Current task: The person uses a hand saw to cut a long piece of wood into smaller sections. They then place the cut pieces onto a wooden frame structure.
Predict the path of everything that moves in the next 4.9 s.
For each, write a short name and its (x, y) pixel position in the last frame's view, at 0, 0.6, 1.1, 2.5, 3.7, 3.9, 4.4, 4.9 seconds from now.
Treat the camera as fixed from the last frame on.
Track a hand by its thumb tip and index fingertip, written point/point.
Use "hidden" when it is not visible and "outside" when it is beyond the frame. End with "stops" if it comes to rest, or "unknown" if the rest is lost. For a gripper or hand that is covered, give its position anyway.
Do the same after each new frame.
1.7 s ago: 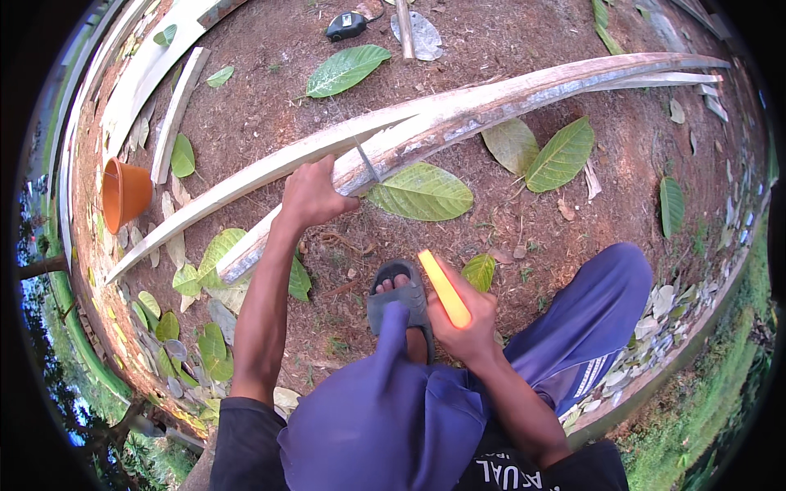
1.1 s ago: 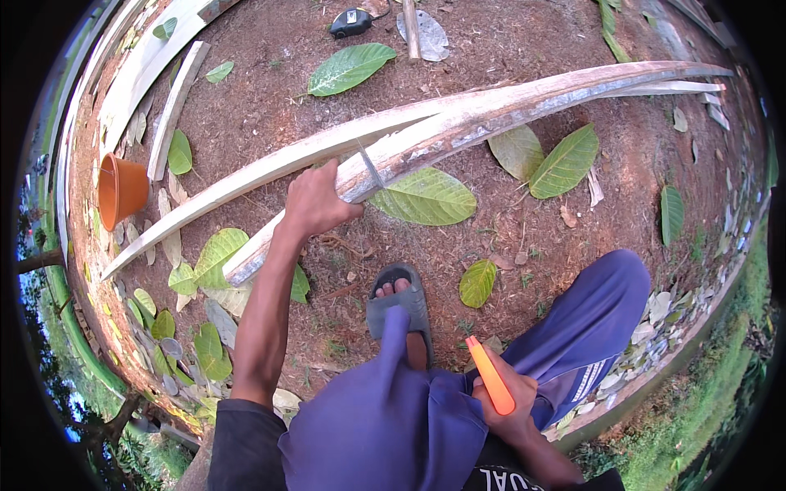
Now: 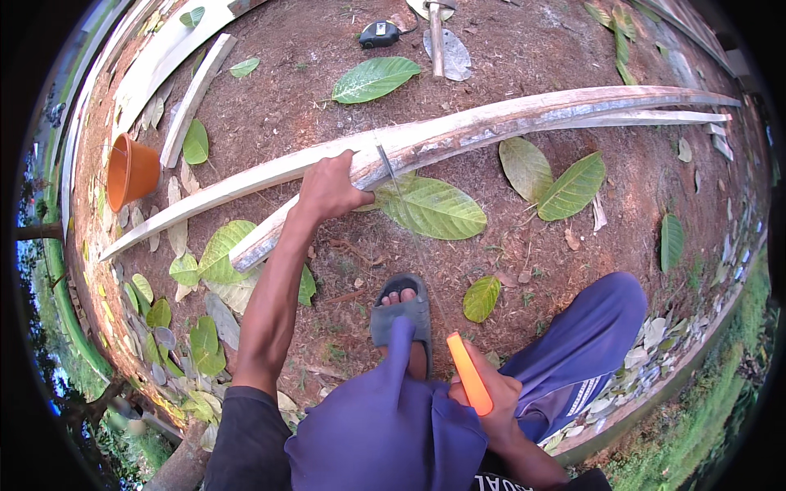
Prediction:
hand saw with orange handle: (436, 292) (465, 339) (473, 328) (450, 314) (476, 333) (439, 274) (427, 253) (454, 315)
long weathered wooden beam: (540, 112) (549, 129) (544, 124) (554, 136) (563, 142) (562, 143) stops
short weathered wooden block: (298, 211) (303, 237) (305, 227) (315, 246) (315, 253) stops
left hand: (365, 196)/(347, 169) (374, 220)/(352, 195) (370, 213)/(353, 185) (380, 231)/(356, 209) (382, 238)/(361, 216) stops
right hand: (452, 384)/(469, 342) (498, 429)/(506, 398) (500, 422)/(511, 385) (474, 408)/(486, 367) (505, 421)/(516, 388) (464, 371)/(476, 330) (457, 334)/(459, 291) (473, 389)/(482, 349)

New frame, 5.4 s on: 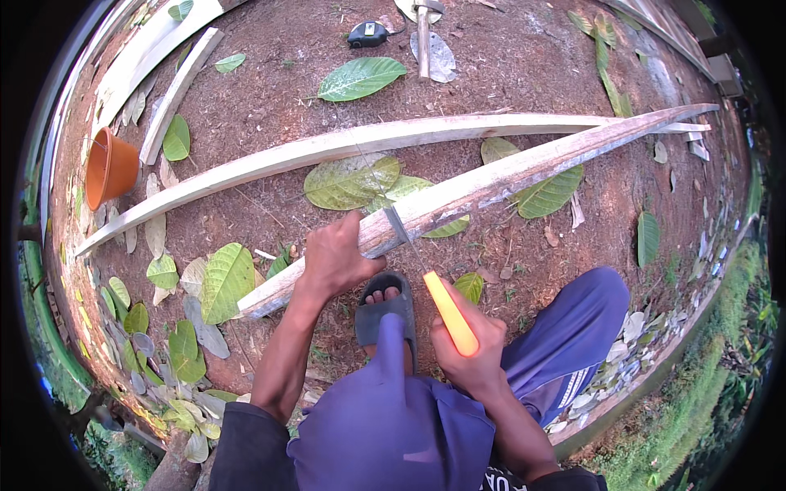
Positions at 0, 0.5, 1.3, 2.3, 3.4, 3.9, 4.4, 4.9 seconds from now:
hand saw with orange handle: (415, 249) (432, 292) (456, 325) (648, 263) (596, 250) (596, 243) stops
long weathered wooden beam: (547, 158) (540, 146) (539, 138) (596, 117) stops
short weathered wooden block: (309, 268) (293, 254) (299, 246) (294, 220) (465, 173) (474, 182) (472, 180) (435, 170)
left hand: (375, 257)/(352, 233) (365, 237)/(343, 214) (364, 231)/(341, 208) (384, 185)/(351, 158) (528, 168)/(537, 103) (522, 155)/(507, 115) (473, 149)/(451, 121) (322, 211)/(338, 209)
right hand: (441, 337)/(447, 293) (458, 377)/(470, 334) (492, 415)/(501, 380) (647, 327)/(651, 311) (576, 306)/(581, 281) (552, 183)/(537, 145) (514, 166)/(502, 114) (515, 162)/(514, 115)

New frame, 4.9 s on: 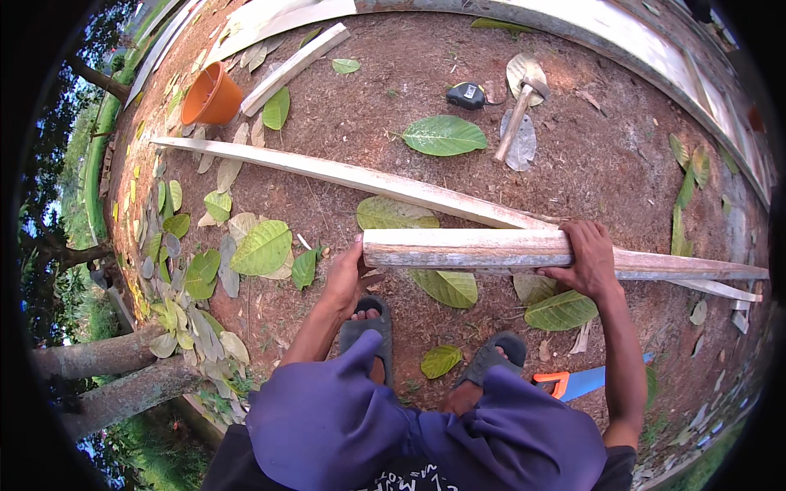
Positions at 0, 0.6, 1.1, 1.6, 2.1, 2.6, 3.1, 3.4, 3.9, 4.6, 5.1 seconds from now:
long weathered wooden beam: (639, 264) (639, 264) (639, 264) (639, 264) (639, 264) (627, 223) (627, 225) (636, 225) (627, 232) (654, 234) (652, 235)
short weathered wooden block: (469, 248) (521, 251) (504, 249) (499, 249) (502, 247) (499, 205) (497, 210) (502, 211) (496, 212) (542, 205) (551, 202)
left hand: (363, 235)/(378, 238) (422, 244)/(438, 244) (423, 245)/(440, 245) (434, 249)/(448, 248) (437, 249)/(451, 248) (429, 208)/(439, 207) (431, 212)/(451, 219) (438, 215)/(455, 219) (430, 215)/(442, 218) (445, 224)/(440, 182) (460, 222)/(464, 173)
right hand: (545, 272)/(567, 229) (578, 286)/(575, 226) (528, 280)/(524, 231) (526, 277)/(524, 234) (524, 277)/(523, 234) (524, 235)/(525, 193) (524, 239)/(516, 196) (526, 238)/(514, 195) (513, 238)/(509, 199) (486, 224)/(490, 188) (481, 216)/(488, 173)

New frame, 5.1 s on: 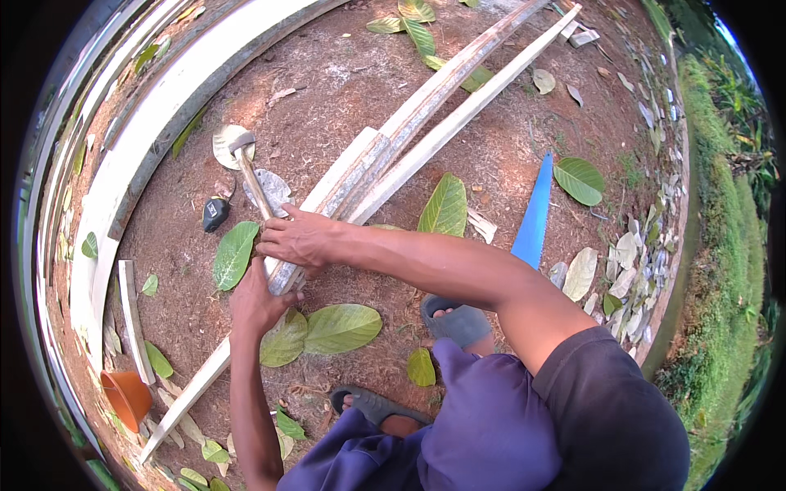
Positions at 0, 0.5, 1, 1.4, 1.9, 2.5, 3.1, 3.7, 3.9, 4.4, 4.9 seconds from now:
hand saw with orange handle: (531, 236) (527, 240) (571, 232) (566, 116) (459, 149) (456, 155) (423, 139) (459, 159) (402, 122) (428, 119) (447, 161)
short weathered wooden block: (329, 200) (320, 207) (309, 226) (309, 226) (299, 221) (301, 231) (303, 226) (305, 228) (300, 222) stops
left hand: (301, 295)/(263, 267) (309, 253)/(281, 232) (262, 210)/(258, 212) (318, 182)/(279, 158) (374, 188)/(322, 161) (367, 193)/(324, 189) stops
right hand: (307, 273)/(273, 246) (513, 304)/(521, 278) (568, 276)/(580, 255) (576, 192)/(574, 180) (491, 197)/(481, 172) (491, 205)/(480, 182) (461, 189)/(452, 171) (490, 197)/(479, 174) (426, 168)/(419, 150) (448, 174)/(438, 152) (474, 210)/(466, 187)

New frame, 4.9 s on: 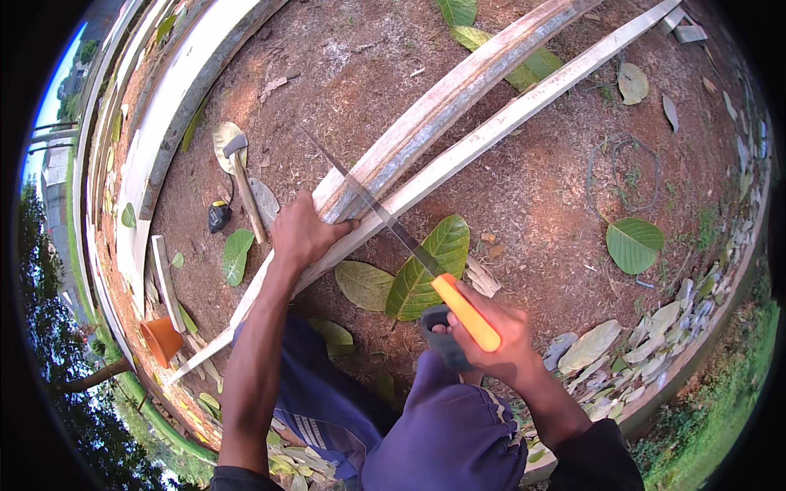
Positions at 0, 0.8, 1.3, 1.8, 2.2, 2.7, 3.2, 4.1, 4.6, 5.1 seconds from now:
hand saw with orange handle: (418, 252) (526, 213) (459, 186) (447, 166) (462, 250) (456, 265) (439, 298) (464, 270) (472, 288) (459, 271)
long weathered wooden beam: (435, 110) (435, 110) (412, 145) (424, 171) (456, 162) (461, 160) (444, 168) (464, 157) (466, 158) (473, 153)
short weathered wooden block: (287, 243) (228, 224) (271, 215) stops
left hand: (354, 221)/(309, 212) (303, 179)/(262, 162) (384, 219)/(344, 194) (398, 240)/(361, 225) (412, 249)/(370, 239) (398, 219)/(365, 253) (377, 239)/(346, 269) (415, 217)/(378, 250) (411, 224)/(374, 254) (408, 228)/(373, 257)
right hand: (442, 312)/(447, 276) (552, 300)/(547, 276) (516, 276)/(508, 244) (530, 271)/(517, 251) (516, 335)/(518, 289) (507, 339)/(510, 297) (482, 366)/(483, 321) (509, 350)/(512, 309) (515, 370)/(522, 321) (493, 338)/(494, 292)

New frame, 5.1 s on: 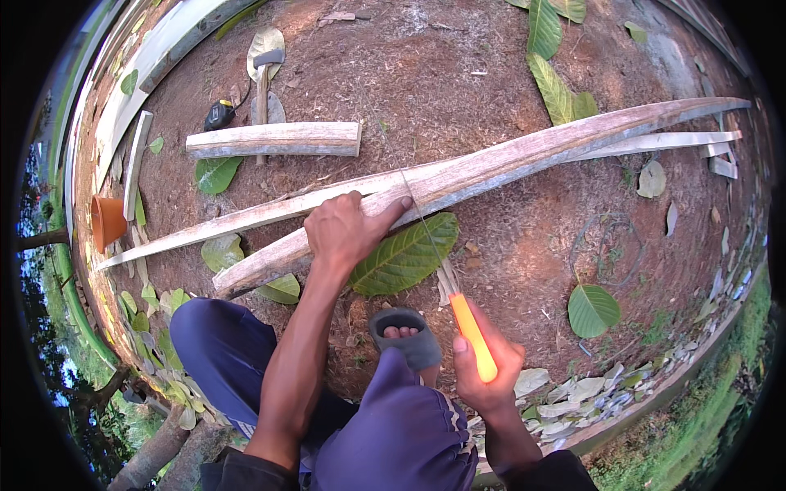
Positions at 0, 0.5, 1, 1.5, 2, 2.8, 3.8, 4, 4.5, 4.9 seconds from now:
hand saw with orange handle: (442, 263) (455, 296) (456, 300) (458, 313) (455, 319) (413, 195) (420, 214) (452, 309) (449, 301) (423, 230)
left hand: (401, 206)/(354, 220) (369, 182)/(353, 217) (359, 187)/(350, 217) stops
right hand: (452, 337)/(466, 295) (474, 365)/(482, 328) (475, 368)/(482, 333) (478, 386)/(484, 352) (473, 396)/(482, 362) (433, 272)/(438, 240) (440, 288)/(449, 253) (470, 382)/(479, 349) (464, 369)/(475, 338) (442, 298)/(454, 266)

